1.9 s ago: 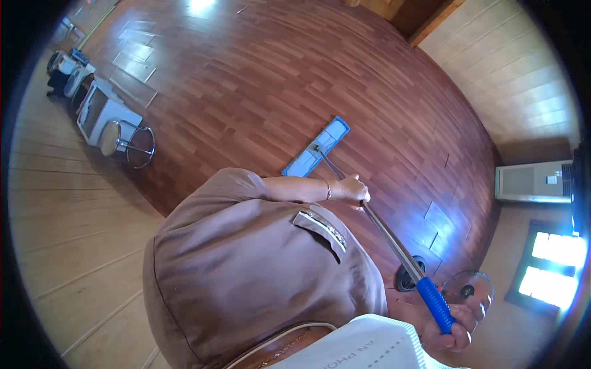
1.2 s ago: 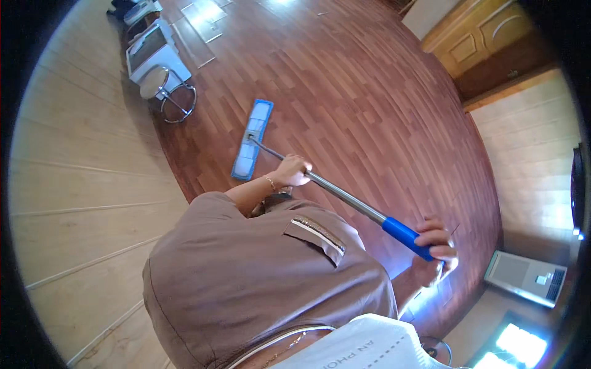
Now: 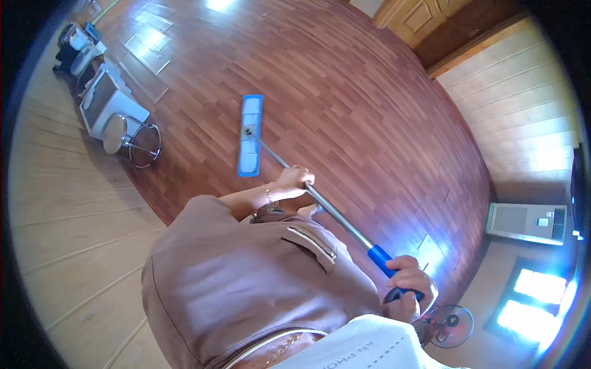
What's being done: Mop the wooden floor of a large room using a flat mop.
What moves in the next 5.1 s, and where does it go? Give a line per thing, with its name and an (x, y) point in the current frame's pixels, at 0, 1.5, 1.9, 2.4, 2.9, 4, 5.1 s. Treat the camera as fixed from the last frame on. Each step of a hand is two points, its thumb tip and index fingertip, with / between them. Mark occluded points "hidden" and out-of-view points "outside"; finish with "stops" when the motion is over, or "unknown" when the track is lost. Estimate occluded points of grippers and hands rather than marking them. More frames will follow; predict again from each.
blue flat mop with metal handle: (282, 162) (324, 105) (270, 93) (223, 108) (255, 98) (389, 168) (273, 55)
left hand: (305, 188)/(307, 185) (342, 135)/(341, 130) (295, 116)/(291, 114) (244, 125)/(244, 125) (275, 124)/(273, 123) (390, 216)/(393, 213) (287, 80)/(287, 79)
right hand: (407, 295)/(399, 283) (412, 178)/(411, 170) (362, 135)/(359, 127) (312, 122)/(309, 120) (357, 124)/(350, 122) (445, 291)/(443, 283) (330, 93)/(326, 90)

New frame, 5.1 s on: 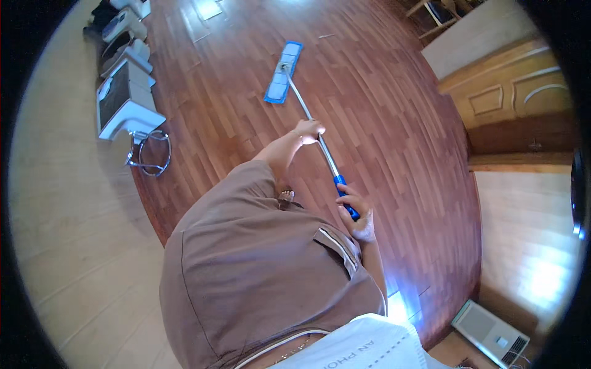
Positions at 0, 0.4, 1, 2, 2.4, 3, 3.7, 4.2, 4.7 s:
blue flat mop with metal handle: (307, 114) (253, 133) (246, 163) (302, 199) (277, 184) (313, 150) (393, 220) (397, 268) (383, 299)
left hand: (317, 137)/(318, 136) (274, 148)/(275, 145) (267, 159)/(268, 160) (281, 300)/(268, 257) (267, 272)/(251, 267) (245, 209)/(241, 187) (396, 217)/(402, 203) (422, 259)/(422, 254) (390, 295)/(397, 294)
right hand: (342, 209)/(340, 203) (326, 204)/(323, 201) (344, 198)/(340, 197) (293, 227)/(280, 210) (280, 168)/(282, 161) (309, 146)/(309, 145) (376, 207)/(378, 212) (379, 253)/(380, 259) (371, 284)/(377, 293)

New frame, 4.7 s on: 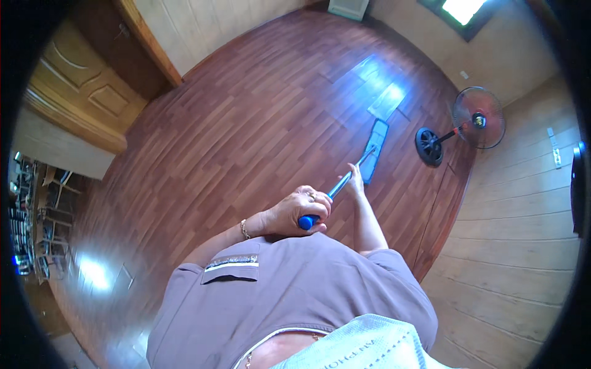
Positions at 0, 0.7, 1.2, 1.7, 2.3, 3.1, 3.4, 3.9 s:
blue flat mop with metal handle: (344, 181) (319, 154) (293, 124) (261, 139) (215, 247) (252, 172) (282, 137) (287, 124)
left hand: (322, 228)/(318, 221) (298, 187)/(293, 180) (292, 153)/(287, 145) (277, 167)/(271, 165) (294, 327)/(237, 319) (250, 274)/(217, 253) (282, 181)/(266, 174) (307, 158)/(300, 150)
right hand: (336, 176)/(346, 164) (321, 152)/(326, 150) (293, 131)/(296, 128) (261, 148)/(262, 144) (228, 249)/(225, 246) (261, 188)/(261, 183) (285, 150)/(286, 145) (284, 132)/(287, 128)

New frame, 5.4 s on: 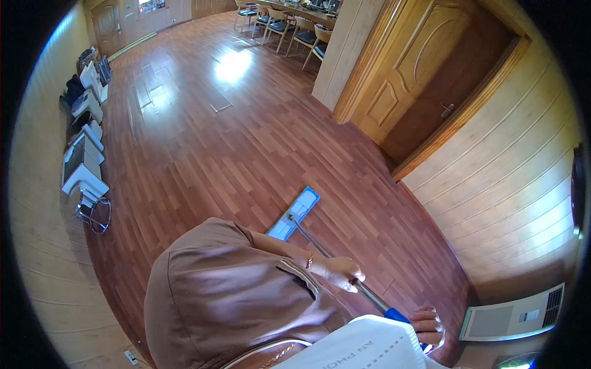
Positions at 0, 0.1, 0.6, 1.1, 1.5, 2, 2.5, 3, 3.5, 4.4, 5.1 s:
blue flat mop with metal handle: (328, 254) (328, 253) (319, 241) (290, 220) (276, 205) (270, 174) (248, 148) (232, 130) (255, 119) (318, 225) (326, 197)
left hand: (354, 291)/(352, 284) (354, 290)/(352, 283) (344, 269)/(342, 266) (325, 248)/(323, 245) (307, 236)/(307, 233) (296, 203)/(295, 200) (266, 176)/(265, 169) (245, 159)/(247, 153) (264, 149)/(266, 148) (296, 290)/(303, 291) (324, 246)/(327, 246)
right hand: (407, 342)/(416, 334) (409, 344)/(418, 338) (398, 333)/(406, 317) (372, 302)/(380, 290) (346, 286)/(352, 279) (336, 219)/(338, 219) (275, 189)/(280, 185) (242, 164)/(247, 161) (254, 151)/(260, 150) (228, 311)/(250, 314) (299, 253)/(304, 249)

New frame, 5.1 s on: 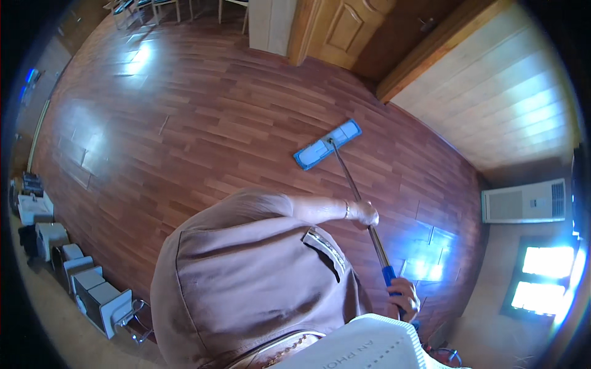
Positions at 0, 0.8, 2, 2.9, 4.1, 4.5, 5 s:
blue flat mop with metal handle: (357, 196) (242, 138) (215, 227) (271, 206) (265, 169) (347, 187) (398, 225)
left hand: (365, 227)/(367, 226) (267, 151)/(268, 150) (243, 202)/(240, 210) (259, 197)/(252, 173) (189, 216)/(189, 201) (328, 222)/(328, 205) (392, 249)/(403, 245)
right hand: (388, 302)/(391, 297) (300, 198)/(298, 191) (310, 229)/(301, 225) (268, 246)/(265, 235) (255, 166)/(268, 169) (324, 175)/(333, 182) (378, 209)/(380, 216)

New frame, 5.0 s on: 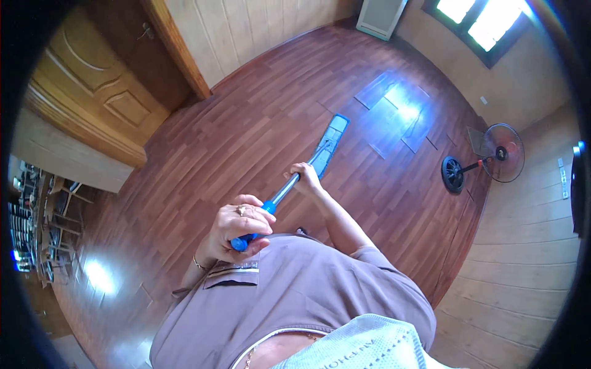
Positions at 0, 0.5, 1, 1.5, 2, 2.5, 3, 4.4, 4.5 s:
blue flat mop with metal handle: (292, 182) (321, 162) (315, 149) (298, 113) (272, 113) (237, 149) (227, 214) (295, 137) (303, 139)
left hand: (268, 244)/(268, 233) (304, 201)/(305, 197) (296, 184)/(295, 182) (307, 133)/(305, 130) (294, 126)/(294, 123) (278, 153)/(277, 146) (278, 210)/(272, 204) (283, 164)/(279, 155) (292, 160)/(288, 156)
right hand: (285, 178)/(293, 178) (320, 167)/(320, 157) (313, 150)/(317, 151) (292, 123)/(296, 122) (266, 125)/(270, 120) (234, 165)/(236, 157) (226, 226)/(222, 221) (304, 149)/(303, 145) (310, 148)/(309, 145)

